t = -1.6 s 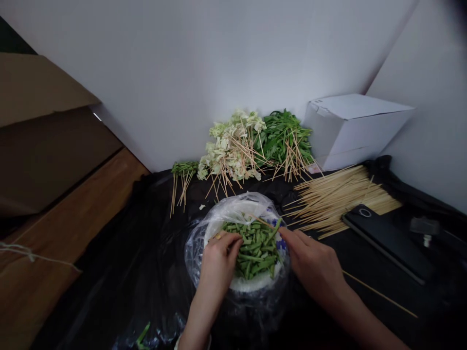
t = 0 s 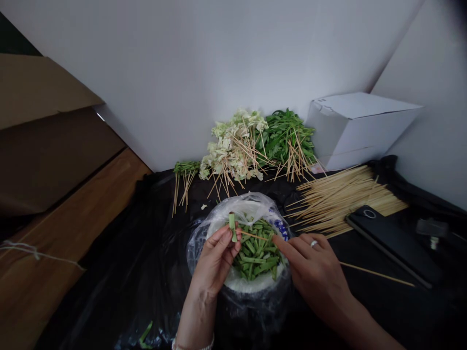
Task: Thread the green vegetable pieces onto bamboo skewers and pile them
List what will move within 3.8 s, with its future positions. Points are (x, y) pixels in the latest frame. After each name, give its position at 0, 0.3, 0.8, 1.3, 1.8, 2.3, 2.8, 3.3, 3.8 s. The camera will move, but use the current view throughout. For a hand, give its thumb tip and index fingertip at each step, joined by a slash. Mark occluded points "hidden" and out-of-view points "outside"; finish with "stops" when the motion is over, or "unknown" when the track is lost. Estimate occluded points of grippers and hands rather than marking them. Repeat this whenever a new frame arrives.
bamboo skewer: (314, 256) (314, 256) (314, 259) (312, 258) (312, 262) (312, 264) (313, 265) (307, 264) (326, 255)
long green bean piece: (269, 240) (268, 242) (269, 243) (269, 242) (269, 242) (268, 244) (268, 245) (262, 246) (281, 231)
green bean piece: (233, 227) (234, 228) (235, 230) (228, 228) (234, 231) (233, 228) (235, 230) (251, 238) (268, 224)
left hand: (234, 232)/(237, 226) (234, 234)/(235, 227) (228, 231)/(223, 226) (229, 230)/(224, 227) (237, 235)/(234, 224) (234, 235)/(228, 228) (235, 236)/(228, 221) (252, 243)/(240, 222) (244, 247)/(255, 242)
right hand: (290, 251)/(271, 238) (289, 253)/(271, 240) (290, 253)/(271, 240) (289, 252)/(272, 241) (292, 255)/(273, 241) (292, 258)/(272, 244) (292, 258)/(272, 245) (288, 258)/(267, 245) (302, 247)/(283, 231)

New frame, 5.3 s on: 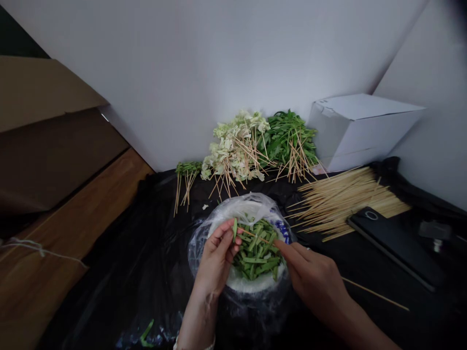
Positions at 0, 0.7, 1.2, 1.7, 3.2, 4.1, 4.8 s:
bamboo skewer: (312, 264) (309, 263) (311, 264) (308, 273) (320, 263) (317, 265) (311, 268)
long green bean piece: (270, 243) (269, 243) (271, 244) (264, 255) (273, 244) (272, 244) (267, 248)
green bean piece: (258, 237) (258, 237) (259, 238) (250, 249) (261, 239) (260, 239) (257, 242)
green bean piece: (235, 230) (241, 229) (230, 238) (225, 249) hidden hidden hidden
green bean piece: hidden hidden hidden hidden hidden (237, 233) (250, 237)
left hand: (237, 231)/(235, 221) (240, 236)/(235, 224) (231, 230)/(233, 228) (221, 226)/(228, 221) (249, 248)/(250, 239) (239, 235)/(239, 228) (248, 241)/(249, 235)
right hand: (292, 256)/(274, 244) (292, 257)/(273, 244) (293, 258)/(274, 245) (288, 268)/(268, 255) (298, 259)/(278, 244) (294, 259)/(275, 246) (292, 261)/(272, 249)

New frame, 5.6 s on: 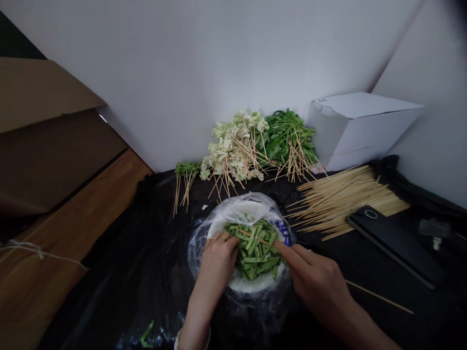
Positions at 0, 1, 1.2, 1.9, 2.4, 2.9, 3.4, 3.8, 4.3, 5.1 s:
bamboo skewer: (314, 266) (316, 267) (315, 268) (313, 269) (323, 258) (323, 261) (313, 266) (312, 266) (311, 268) (320, 260)
long green bean piece: (270, 244) (270, 245) (268, 246) (267, 248) (277, 235) (277, 238) (269, 245) (268, 245) (267, 248) (275, 237)
green bean piece: (252, 236) (251, 238) (250, 239) (253, 241) (259, 228) (259, 229) (250, 237) (250, 237) (250, 241) (257, 230)
green bean piece: hidden (234, 230) (236, 231) (246, 236) (253, 226) (252, 228) (244, 235) (243, 235) (244, 238) (252, 226)
green bean piece: hidden hidden hidden hidden hidden hidden (231, 229) (234, 229) (241, 234) (248, 226)
left hand: (235, 250)/(245, 245) (233, 234)/(233, 226) (235, 234)/(236, 228) (245, 238)/(243, 233) (252, 254)/(254, 248) (245, 244)/(246, 240) (231, 233)/(233, 228) (233, 236)/(233, 230) (240, 240)/(238, 235) (231, 249)/(239, 243)
right hand: (296, 260)/(274, 245) (295, 262)/(273, 247) (293, 262)/(272, 248) (292, 261)/(272, 248) (297, 250)/(280, 236) (297, 254)/(280, 239) (294, 261)/(272, 247) (292, 261)/(272, 247) (291, 262)/(271, 250) (296, 252)/(279, 239)

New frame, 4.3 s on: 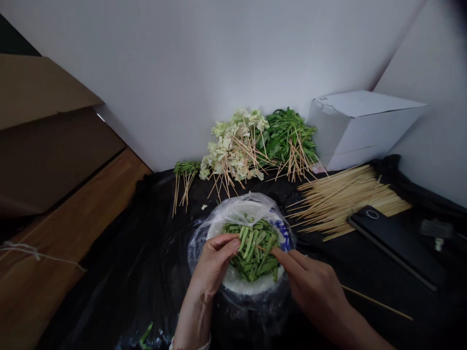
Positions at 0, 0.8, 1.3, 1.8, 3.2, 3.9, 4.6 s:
bamboo skewer: (312, 270) (321, 262) (323, 263) (316, 267) (316, 269) (315, 271) (289, 261)
long green bean piece: (267, 249) (276, 238) (276, 239) (272, 245) (270, 245) (269, 248) (241, 241)
green bean piece: (255, 241) (264, 231) (264, 232) (259, 237) (258, 238) (257, 241) (230, 235)
green bean piece: (250, 242) (258, 230) (258, 231) (253, 237) (252, 238) (251, 241) (225, 233)
green bean piece: (244, 239) (253, 227) (253, 228) (247, 234) (246, 236) (246, 238) (221, 229)
green bean piece: (241, 235) (248, 226) (248, 227) (243, 233) (242, 234) (242, 236) (218, 227)
green bean piece: hidden hidden hidden (234, 231) (234, 231) (238, 235) (214, 226)
left hand: (240, 242)/(238, 236) (230, 249)/(239, 244) (235, 242)/(240, 240) (232, 233)/(233, 225) (233, 234)/(235, 231) (237, 236)/(239, 234) (220, 233)/(216, 223)
right hand: (292, 264)/(272, 252) (297, 254)/(280, 240) (298, 256)/(280, 242) (298, 264)/(275, 248) (296, 264)/(273, 250) stops

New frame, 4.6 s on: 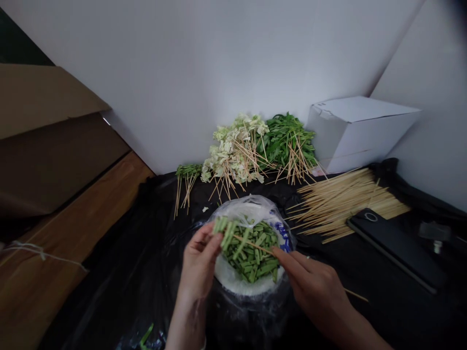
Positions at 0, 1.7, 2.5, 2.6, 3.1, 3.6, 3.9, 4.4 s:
bamboo skewer: (288, 261) (183, 188) hidden hidden hidden hidden hidden hidden
bamboo skewer: hidden hidden hidden hidden (304, 199) (304, 227) (305, 233) (305, 233)
left hand: (221, 233)/(217, 224) (187, 186)/(182, 184) (238, 239)/(242, 237) (235, 241)/(240, 239) (263, 244)/(266, 238) (248, 240)/(245, 231) (248, 237)/(247, 227) (253, 239)/(249, 229)

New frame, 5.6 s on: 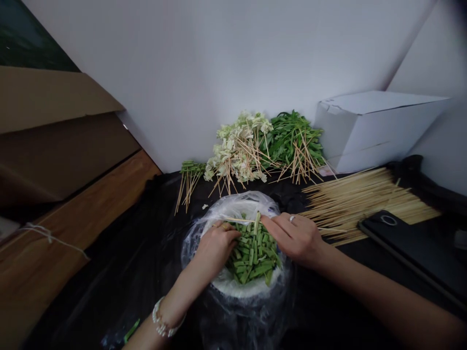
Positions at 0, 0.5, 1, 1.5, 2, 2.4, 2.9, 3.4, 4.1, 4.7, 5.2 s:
green bean piece: hidden hidden (224, 219) (222, 219) (228, 220) (241, 222) (247, 222) (246, 223) (245, 226) (245, 225) (247, 223)
green bean piece: hidden hidden hidden hidden hidden hidden hidden hidden (220, 221) (225, 221) (243, 223)
left hand: (236, 242)/(244, 238) (235, 236)/(238, 233) (227, 226)/(222, 225) (225, 227)/(219, 227) (229, 230)/(225, 227) (243, 232)/(242, 232) (222, 236)/(227, 235) (227, 240)/(232, 237) (222, 228)/(219, 221) (227, 229)/(224, 224) (229, 229)/(232, 226)

